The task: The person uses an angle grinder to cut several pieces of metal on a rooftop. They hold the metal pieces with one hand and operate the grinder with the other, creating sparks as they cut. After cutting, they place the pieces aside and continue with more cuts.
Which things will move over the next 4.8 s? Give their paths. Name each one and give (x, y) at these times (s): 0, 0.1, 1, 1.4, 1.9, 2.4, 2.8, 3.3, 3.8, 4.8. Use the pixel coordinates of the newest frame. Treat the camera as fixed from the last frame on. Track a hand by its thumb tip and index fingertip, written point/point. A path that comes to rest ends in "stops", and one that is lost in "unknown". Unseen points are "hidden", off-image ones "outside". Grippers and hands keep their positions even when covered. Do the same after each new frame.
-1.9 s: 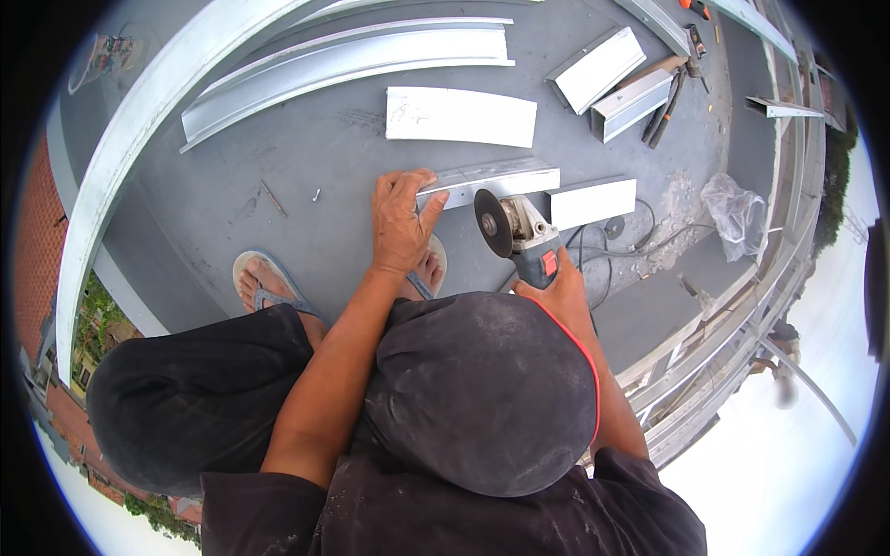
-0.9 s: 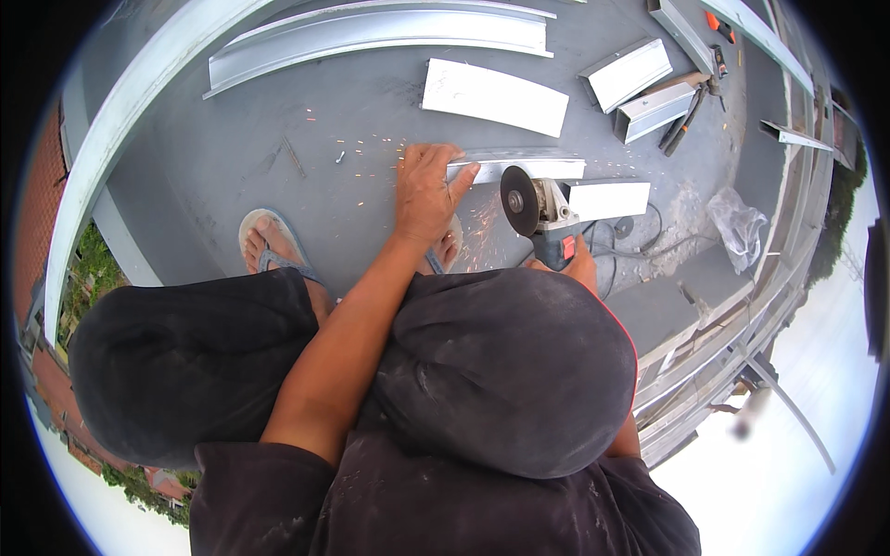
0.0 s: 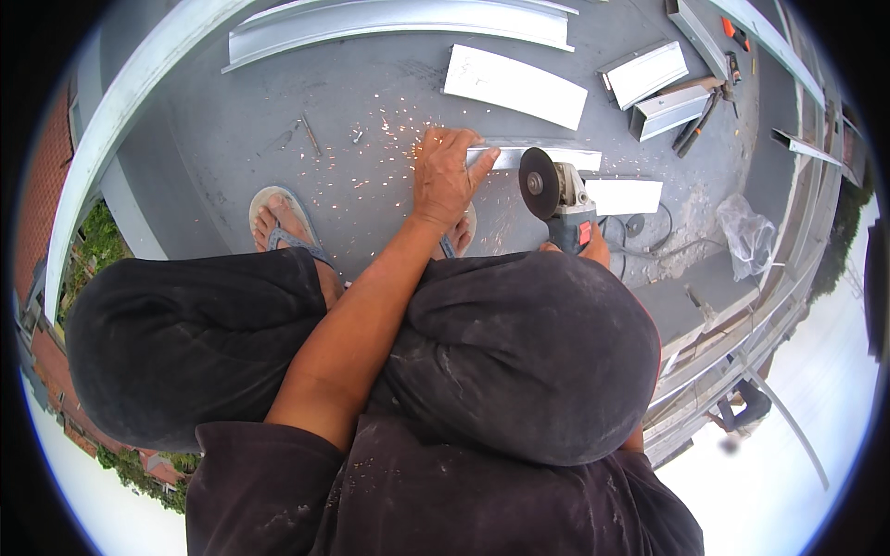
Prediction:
angle grinder: (567, 206) (568, 207) (568, 203) (566, 201) (568, 201) (569, 188) (616, 210) (614, 254) (554, 260) (553, 259)
short metal channel with diagonal mark: (521, 153) (522, 154) (522, 153) (521, 153) (522, 155) (517, 155) (516, 178) (535, 179) (533, 191) (536, 192)
left hand: (496, 153)/(479, 142) (497, 154)/(479, 142) (499, 154)/(482, 143) (499, 154)/(481, 143) (499, 154)/(482, 144) (495, 157)/(480, 143) (482, 207)/(479, 161) (502, 218)/(488, 164) (496, 217)/(492, 183) (497, 217)/(490, 189)
right hand: (551, 244)/(575, 223) (549, 245)/(575, 223) (549, 242)/(571, 218) (549, 240)/(572, 214) (547, 239)/(568, 216) (548, 228)/(568, 204) (586, 233)/(598, 225) (583, 274)/(600, 260) (534, 286)/(554, 271) (533, 286)/(557, 275)

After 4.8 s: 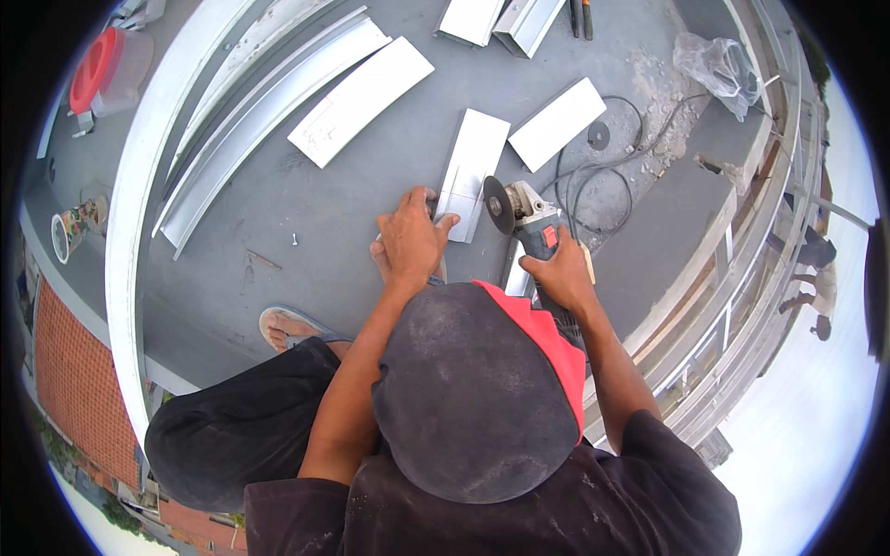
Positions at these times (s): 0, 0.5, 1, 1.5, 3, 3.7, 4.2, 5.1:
angle grinder: (533, 222) (533, 220) (533, 215) (536, 212) (534, 208) (534, 192) (534, 193) (531, 176)
right hand: (525, 260)/(549, 233) (526, 258)/(549, 235) (525, 253)/(550, 229) (530, 252)/(551, 231) (524, 245)/(545, 227) (522, 231)/(543, 214) (521, 233)/(541, 213) (519, 217)/(540, 196)

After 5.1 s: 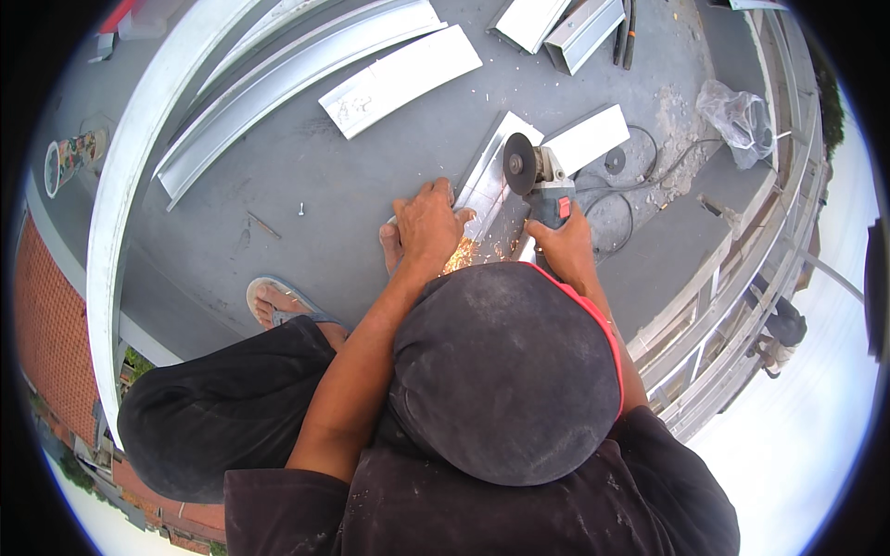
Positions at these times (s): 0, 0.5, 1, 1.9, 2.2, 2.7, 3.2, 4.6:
angle grinder: (548, 188) (546, 186) (566, 180) (550, 192) (550, 188) (550, 186) (549, 187) (550, 213)
short metal channel with diagonal mark: (494, 174) (492, 174) (494, 169) (474, 166) (471, 168) (471, 171) (471, 171) (469, 187)
left hand: (470, 216)/(448, 203) (469, 216)/(447, 202) (482, 222)/(447, 185) (468, 196)/(456, 144) (468, 195)/(458, 149) (470, 195)/(457, 151) (466, 191)/(455, 150) (451, 158)/(437, 158)
right hand: (531, 225)/(552, 208) (529, 222)/(548, 207) (542, 215)/(561, 199) (539, 228)/(555, 206) (543, 222)/(559, 197) (543, 221)/(562, 199) (540, 221)/(564, 200) (536, 247)/(552, 234)

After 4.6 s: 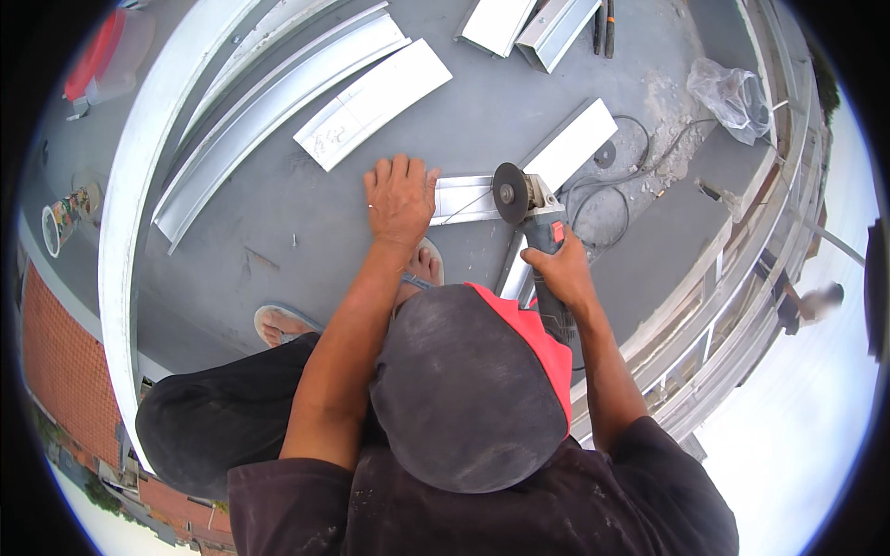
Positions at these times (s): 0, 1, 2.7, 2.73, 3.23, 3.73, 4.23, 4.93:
angle grinder: (540, 215) (539, 209) (538, 207) (539, 206) (540, 203) (542, 199) stops
short metal channel with diagonal mark: (455, 199) (455, 199) (453, 167) (453, 167) (453, 166) (453, 164) (457, 164) (461, 165)
right hand: (528, 253)/(544, 236) (525, 245)/(542, 227) (525, 244)/(545, 218) (526, 243)/(545, 217) (528, 241)/(546, 215) stops

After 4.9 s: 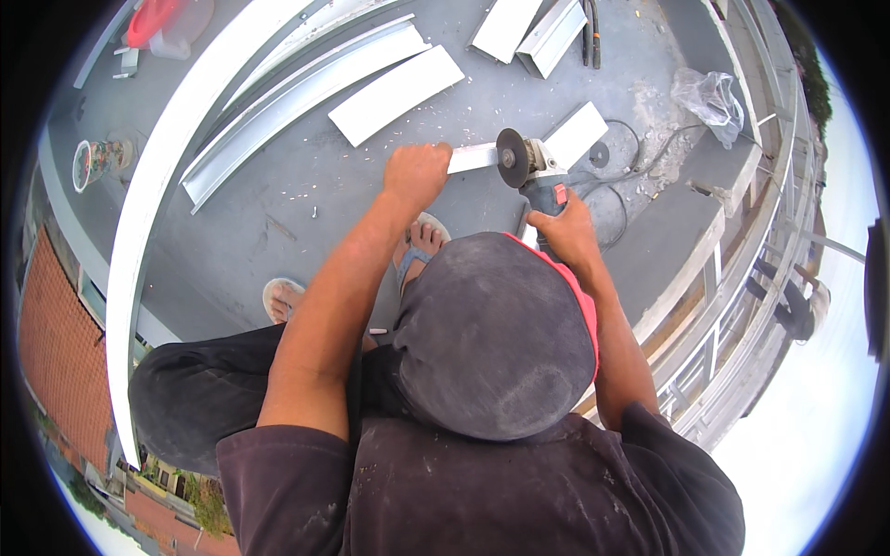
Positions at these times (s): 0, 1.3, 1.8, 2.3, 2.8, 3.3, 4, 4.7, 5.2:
angle grinder: (542, 179) (527, 221) (528, 217) (561, 210) (551, 210) (573, 203) (540, 196) (539, 210) (523, 215)
short metal channel with diagonal mark: (470, 158) (453, 179) (450, 178) (450, 155) (439, 144) (407, 110) (427, 126) (478, 162) (476, 164)
left hand: (442, 168)/(435, 163) (425, 211)/(412, 161) (423, 210)/(411, 161) (424, 194)/(414, 146) (428, 199)/(390, 154) (343, 131)/(384, 165) (403, 160)/(393, 200) (447, 191)/(425, 177) (451, 198)/(425, 190)
right hand: (532, 215)/(546, 201) (520, 250)/(539, 234) (522, 248)/(542, 228) (543, 240)/(549, 228) (534, 237)/(542, 225) (554, 229)/(552, 226) (525, 225)/(532, 215) (524, 241)/(544, 223) (513, 246)/(538, 230)

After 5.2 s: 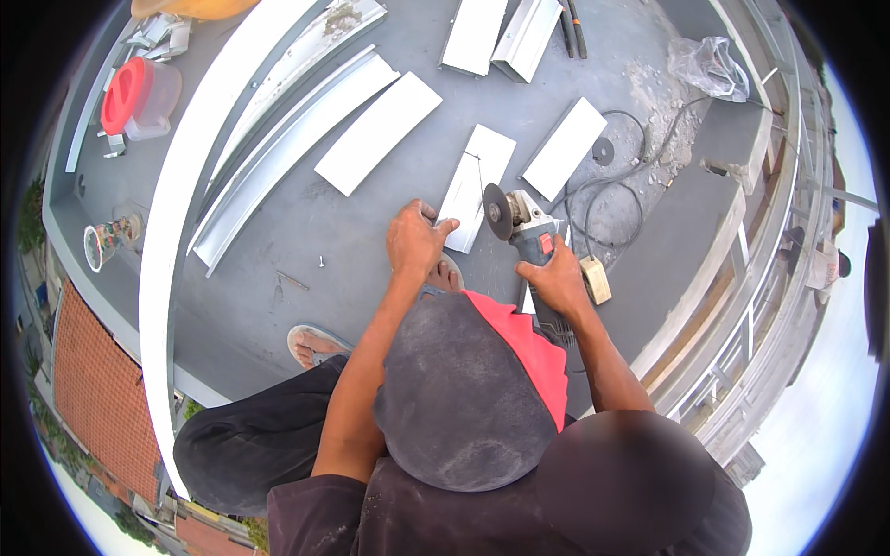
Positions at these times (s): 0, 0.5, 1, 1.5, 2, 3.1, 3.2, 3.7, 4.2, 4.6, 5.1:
angle grinder: (531, 231) (541, 239) (590, 237) (605, 231) (614, 225) (610, 232) (612, 239) (599, 229) (540, 204) stops
short metal channel with diagonal mark: (473, 188) (465, 203) (447, 212) (421, 209) (421, 209) (433, 197) (446, 194) (476, 130) stops
small angled metal offcut: hidden (499, 157) (499, 157) (500, 146) (180, 78) hidden hidden hidden hidden hidden hidden
metal channel with handwriting: (377, 132) (377, 132) (377, 132) (377, 132) (377, 132) (377, 132) (377, 132) (385, 134) (419, 158) (398, 170) (384, 166)
left hand: (455, 224)/(429, 219) (460, 227)/(432, 216) (447, 255)/(418, 209) (527, 168)/(484, 113) (155, 94)/(154, 111) (445, 239)/(407, 193) (449, 235)/(417, 189) (381, 193)/(335, 161) (443, 205)/(385, 181) (421, 217)/(370, 193) (361, 204)/(355, 195)
right hand: (523, 266)/(549, 243) (529, 273)/(542, 252) (571, 258)/(573, 257) (590, 258)/(591, 257) (594, 249)/(603, 234) (588, 254)/(588, 256) (590, 258)/(588, 260) (579, 250)/(580, 251) (531, 243)/(544, 219) stops

